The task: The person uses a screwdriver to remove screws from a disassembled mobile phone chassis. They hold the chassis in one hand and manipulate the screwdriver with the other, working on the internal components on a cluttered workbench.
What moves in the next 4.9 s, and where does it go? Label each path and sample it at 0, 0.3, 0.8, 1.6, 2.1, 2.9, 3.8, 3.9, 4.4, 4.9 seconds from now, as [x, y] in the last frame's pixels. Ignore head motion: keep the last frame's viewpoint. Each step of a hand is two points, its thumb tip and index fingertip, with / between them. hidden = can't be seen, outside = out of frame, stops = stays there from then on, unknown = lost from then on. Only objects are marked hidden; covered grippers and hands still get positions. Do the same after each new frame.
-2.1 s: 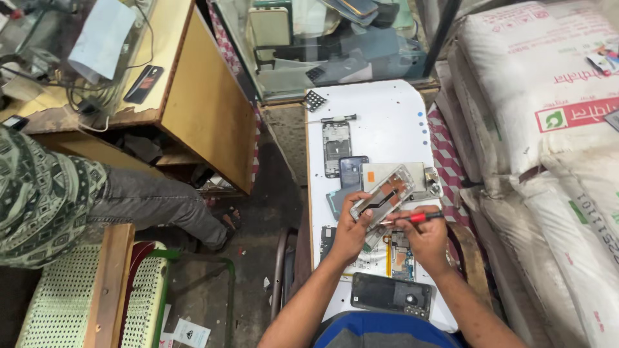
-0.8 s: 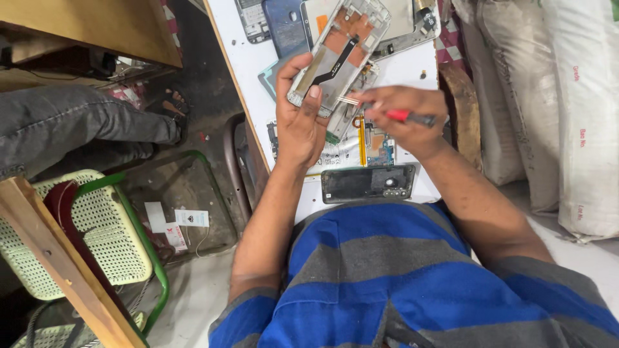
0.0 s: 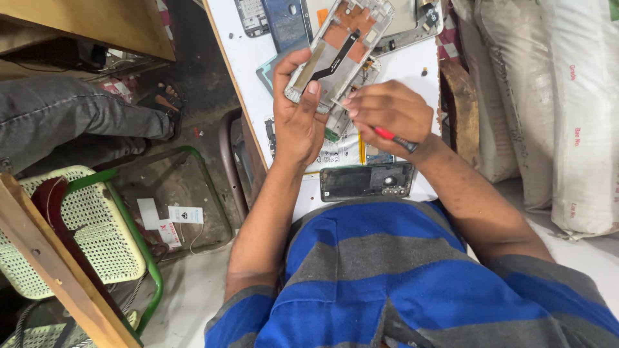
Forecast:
silver phone chassis with copper patch and black ribbon cable: [339, 50] [341, 49] [337, 43] [242, 127] [222, 134] [286, 105] [310, 66] [322, 56] [326, 64] [325, 64]
red and black screwdriver: [382, 132] [383, 128] [396, 118] [343, 15] outside outside stops
white and black screwdriver: outside outside outside hidden hidden outside [470, 59] [474, 76] [414, 99] [403, 108]
left hand: [315, 84]/[306, 55] [317, 82]/[309, 54] [312, 79]/[306, 43] [220, 155]/[217, 130] [197, 160]/[201, 142] [289, 129]/[268, 88] [310, 81]/[290, 51] [316, 79]/[288, 35] [326, 83]/[286, 35] [318, 78]/[288, 38]
right hand: [359, 112]/[357, 104] [358, 112]/[357, 104] [372, 101]/[375, 93] unknown

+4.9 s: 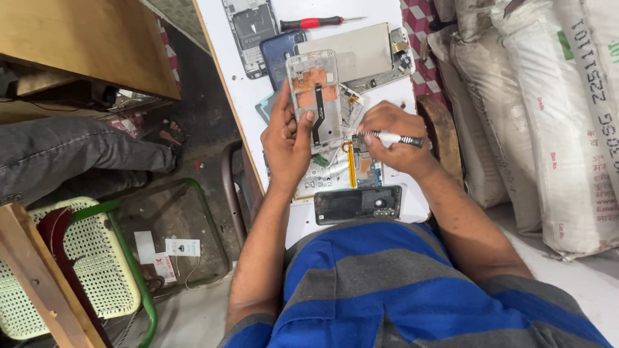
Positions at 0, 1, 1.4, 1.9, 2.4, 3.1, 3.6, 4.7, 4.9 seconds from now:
white and black screwdriver: [387, 137] [387, 141] [386, 144] [384, 153] [383, 153] [386, 133] [387, 134] [383, 147] [383, 146]
left hand: [309, 113]/[283, 80] [309, 114]/[294, 88] stops
right hand: [365, 137]/[366, 132] [367, 136]/[367, 130] [366, 138]/[365, 132] [363, 147]/[360, 142] [362, 146]/[361, 142] [357, 138]/[360, 130] [361, 133]/[359, 126] [357, 147]/[355, 145] [358, 147]/[356, 144]

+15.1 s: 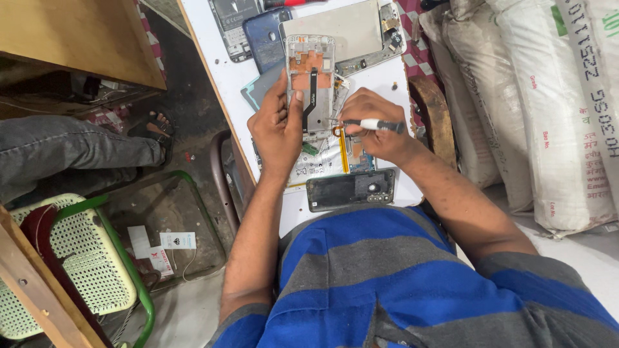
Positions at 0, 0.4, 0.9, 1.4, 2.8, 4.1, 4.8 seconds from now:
white and black screwdriver: [368, 124] [366, 128] [366, 130] [368, 137] [370, 139] [370, 137] [370, 128]
right hand: [343, 130]/[344, 120] [340, 136]/[344, 126] [338, 136]/[342, 127] [338, 131]/[344, 131] [343, 130]/[348, 131] [344, 130]/[346, 130] [343, 118]/[345, 119]

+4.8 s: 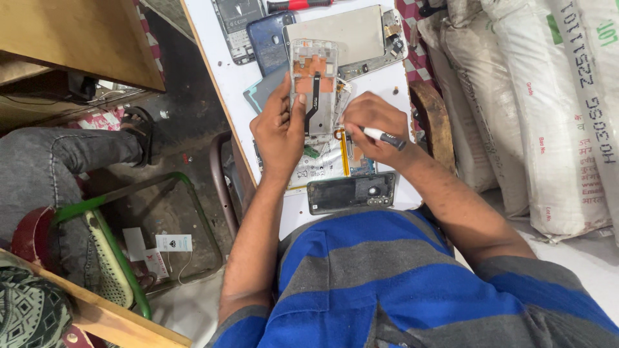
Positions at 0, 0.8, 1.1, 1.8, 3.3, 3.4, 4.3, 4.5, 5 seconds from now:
silver phone chassis with copper patch and black ribbon cable: [313, 88] [314, 88] [313, 83] [313, 77] [335, 83] [337, 83] [337, 83] [339, 81] [344, 80]
white and black screwdriver: [372, 132] [370, 130] [376, 112] [378, 106] [392, 96] [394, 97] [395, 96] [395, 96] [401, 99]
left hand: [300, 98]/[287, 76] [301, 93]/[286, 71] [301, 84]/[287, 61] [303, 73]/[290, 48] outside outside [120, 108]/[61, 39] [130, 107]/[122, 80] [306, 102]/[293, 73]
right hand: [345, 122]/[347, 123] [344, 125]/[345, 124] [349, 110]/[349, 108] [348, 101]/[343, 104] [359, 85]/[362, 68] [361, 85]/[363, 68] [360, 84]/[361, 67] [361, 84]/[362, 66] [362, 84]/[366, 60]

